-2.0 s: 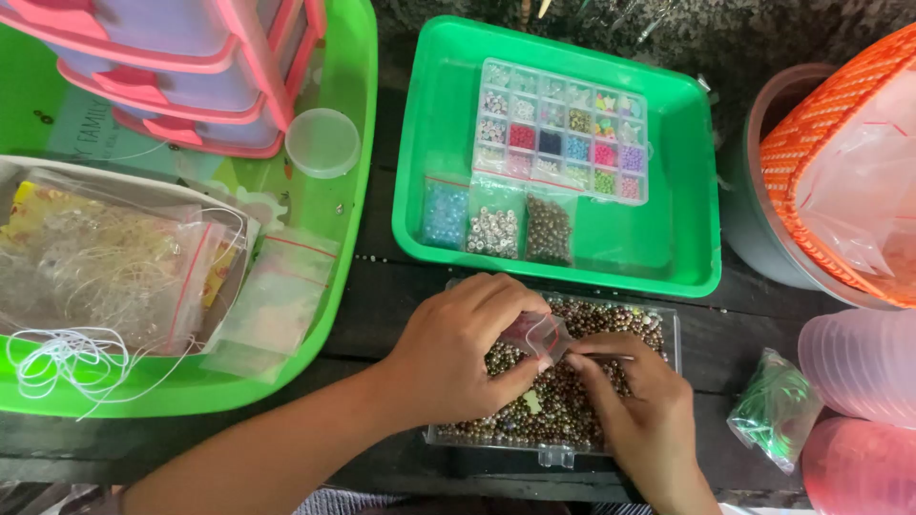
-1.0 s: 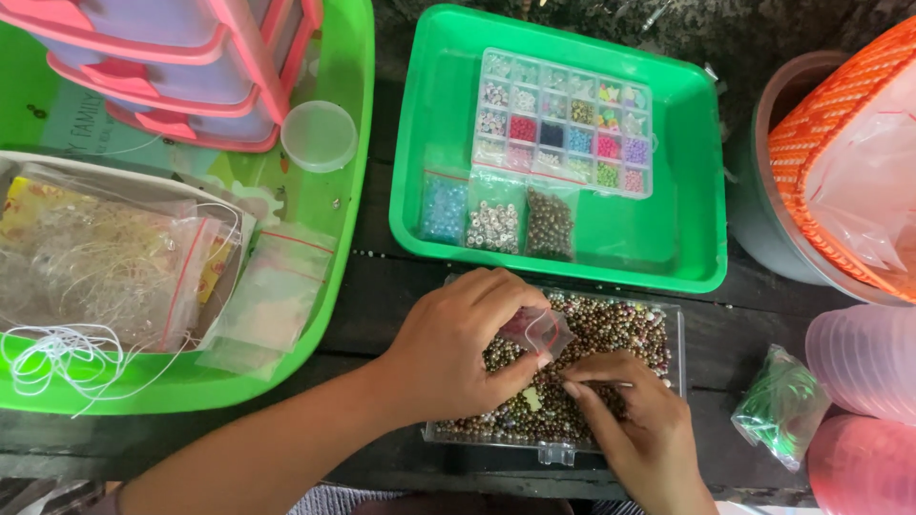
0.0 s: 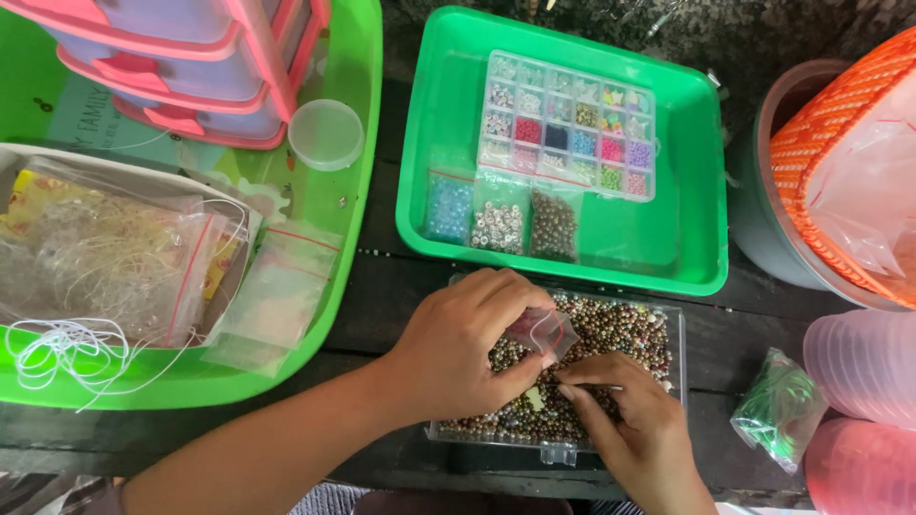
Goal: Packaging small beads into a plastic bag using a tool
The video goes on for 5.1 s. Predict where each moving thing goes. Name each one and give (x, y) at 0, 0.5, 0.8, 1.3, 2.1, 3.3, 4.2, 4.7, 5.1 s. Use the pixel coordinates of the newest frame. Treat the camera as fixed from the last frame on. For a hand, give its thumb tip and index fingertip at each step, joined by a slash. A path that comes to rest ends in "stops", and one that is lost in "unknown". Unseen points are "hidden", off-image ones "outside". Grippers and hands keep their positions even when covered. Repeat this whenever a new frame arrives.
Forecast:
metal tweezers: (588, 385) (650, 357) (586, 394) (616, 373) (593, 377) (641, 356) (617, 362) (652, 349) (633, 362)
right hand: (568, 392)/(565, 383) (629, 360)/(631, 348) (568, 401)/(560, 386) (596, 377)/(594, 365) (577, 382)/(574, 373) (621, 358)/(619, 347) (597, 371)/(593, 356) (633, 356)/(626, 345) (614, 365)/(612, 356)

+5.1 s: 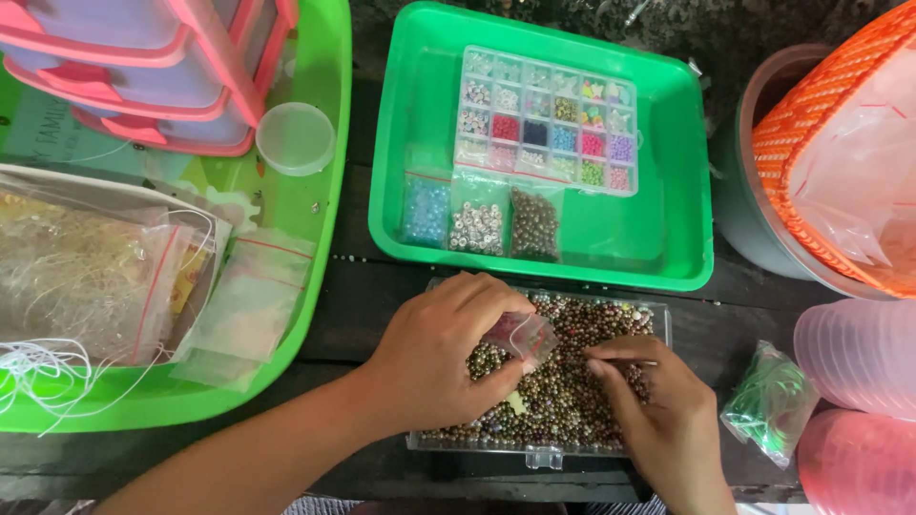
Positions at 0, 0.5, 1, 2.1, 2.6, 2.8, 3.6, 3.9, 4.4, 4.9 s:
metal tweezers: (617, 360) (603, 367) (634, 355) (608, 376) (602, 378) (623, 369) (558, 417) (579, 360) (639, 333) (619, 348)
right hand: (598, 364)/(597, 355) (584, 372)/(581, 367) (604, 357)/(602, 348) (591, 388)/(587, 376) (586, 389)/(581, 381) (599, 379)/(596, 368) (544, 428)/(540, 412) (568, 367)/(558, 348) (621, 339)/(620, 323) (601, 356)/(599, 344)

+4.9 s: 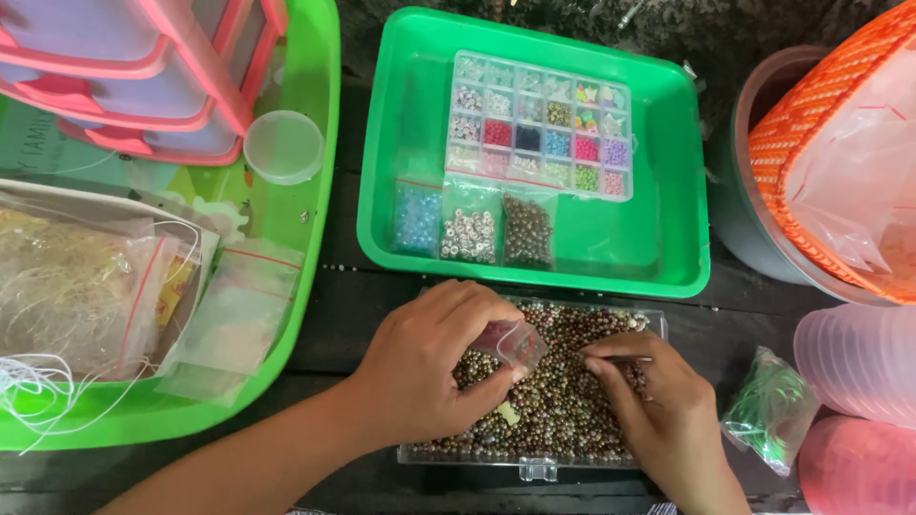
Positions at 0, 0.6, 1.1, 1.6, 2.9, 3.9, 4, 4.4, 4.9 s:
metal tweezers: (613, 358) (598, 359) (598, 361) (630, 350) (588, 344) (613, 347) (607, 343) (588, 352) (568, 363)
right hand: (594, 366)/(593, 353) (581, 368)/(576, 354) (581, 370)/(579, 360) (605, 360)/(604, 350) (570, 352)/(566, 342) (595, 356)/(596, 349) (588, 350)/(593, 343) (566, 359)/(562, 343) (547, 372)/(545, 362)

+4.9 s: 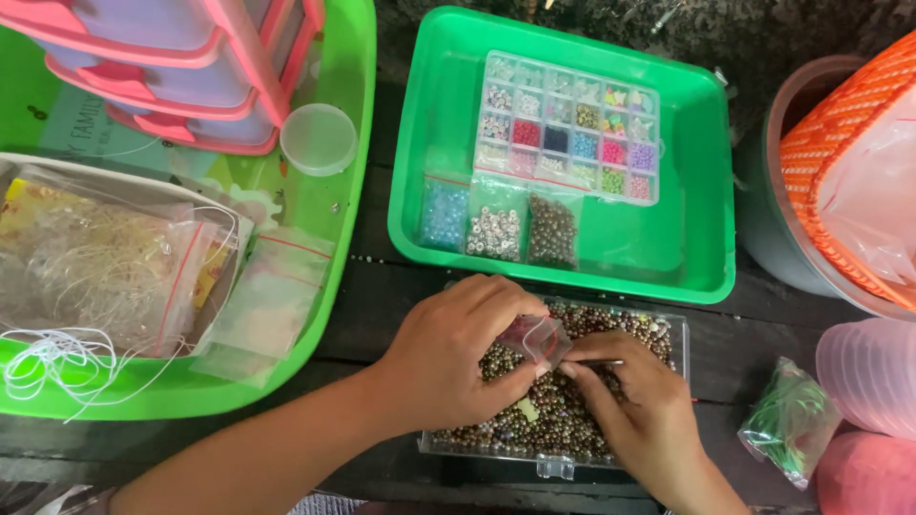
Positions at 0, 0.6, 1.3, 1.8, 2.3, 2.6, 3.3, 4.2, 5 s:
metal tweezers: (591, 362) (591, 365) (602, 352) (624, 339) (607, 342) (602, 344) (632, 337) (646, 341) (591, 357)
right hand: (569, 370)/(567, 360) (571, 373)/(567, 365) (586, 362)/(581, 348) (603, 343)/(602, 335) (587, 350)/(587, 340) (584, 351)/(581, 342) (610, 340)/(606, 332) (628, 343)/(633, 336) (574, 365)/(569, 355)

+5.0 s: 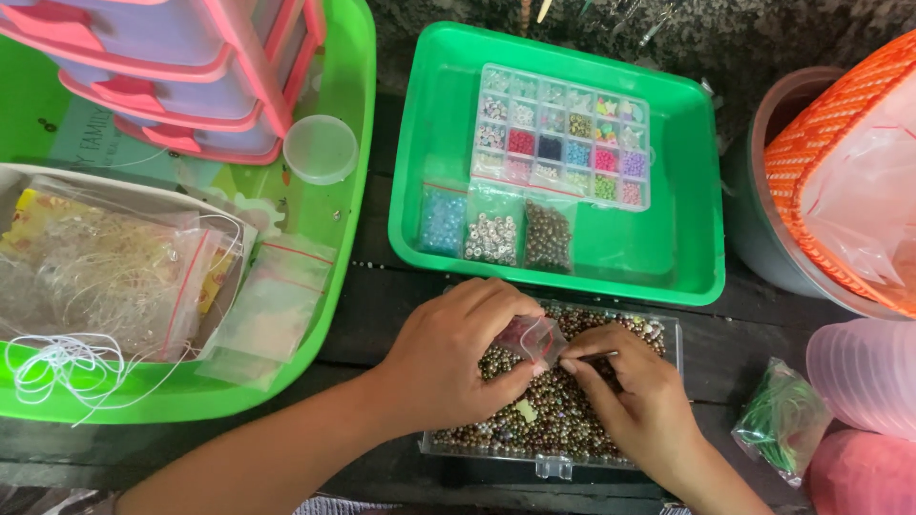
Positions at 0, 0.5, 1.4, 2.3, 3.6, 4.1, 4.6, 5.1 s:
metal tweezers: (587, 358) (632, 337) (590, 342) (594, 341) (583, 348) (658, 328) (614, 338) (609, 325)
right hand: (570, 365)/(565, 356) (613, 341)/(612, 337) (572, 351)/(570, 341) (574, 350)/(575, 344) (567, 355)/(565, 345) (634, 332)/(636, 320) (596, 348)/(586, 330) (586, 339)/(579, 326)

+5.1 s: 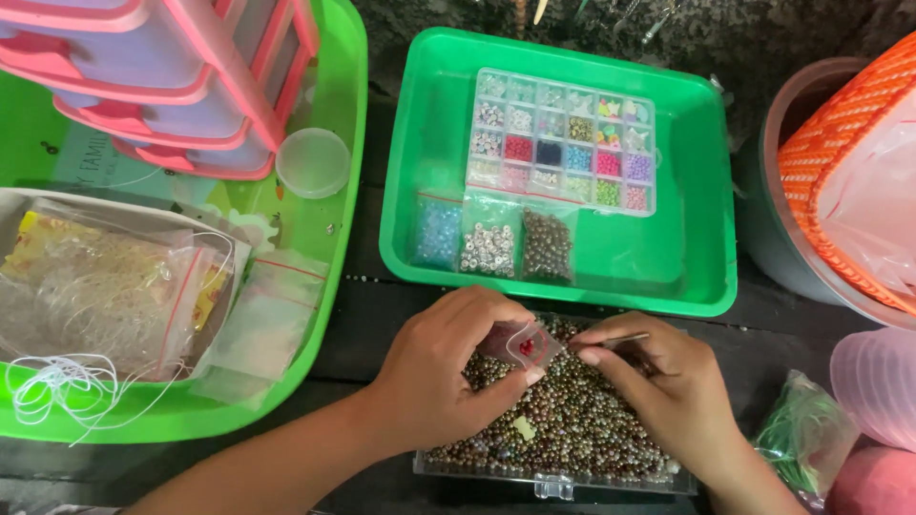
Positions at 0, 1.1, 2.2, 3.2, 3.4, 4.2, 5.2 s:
metal tweezers: (610, 340) (624, 349) (574, 374) (601, 356) (593, 359) (580, 372) (599, 332)
right hand: (585, 355)/(579, 341) (603, 358)/(600, 348) (550, 387)/(544, 379) (576, 369)/(577, 365) (569, 373)/(569, 362) (564, 384)/(557, 378) (573, 342)/(573, 336)

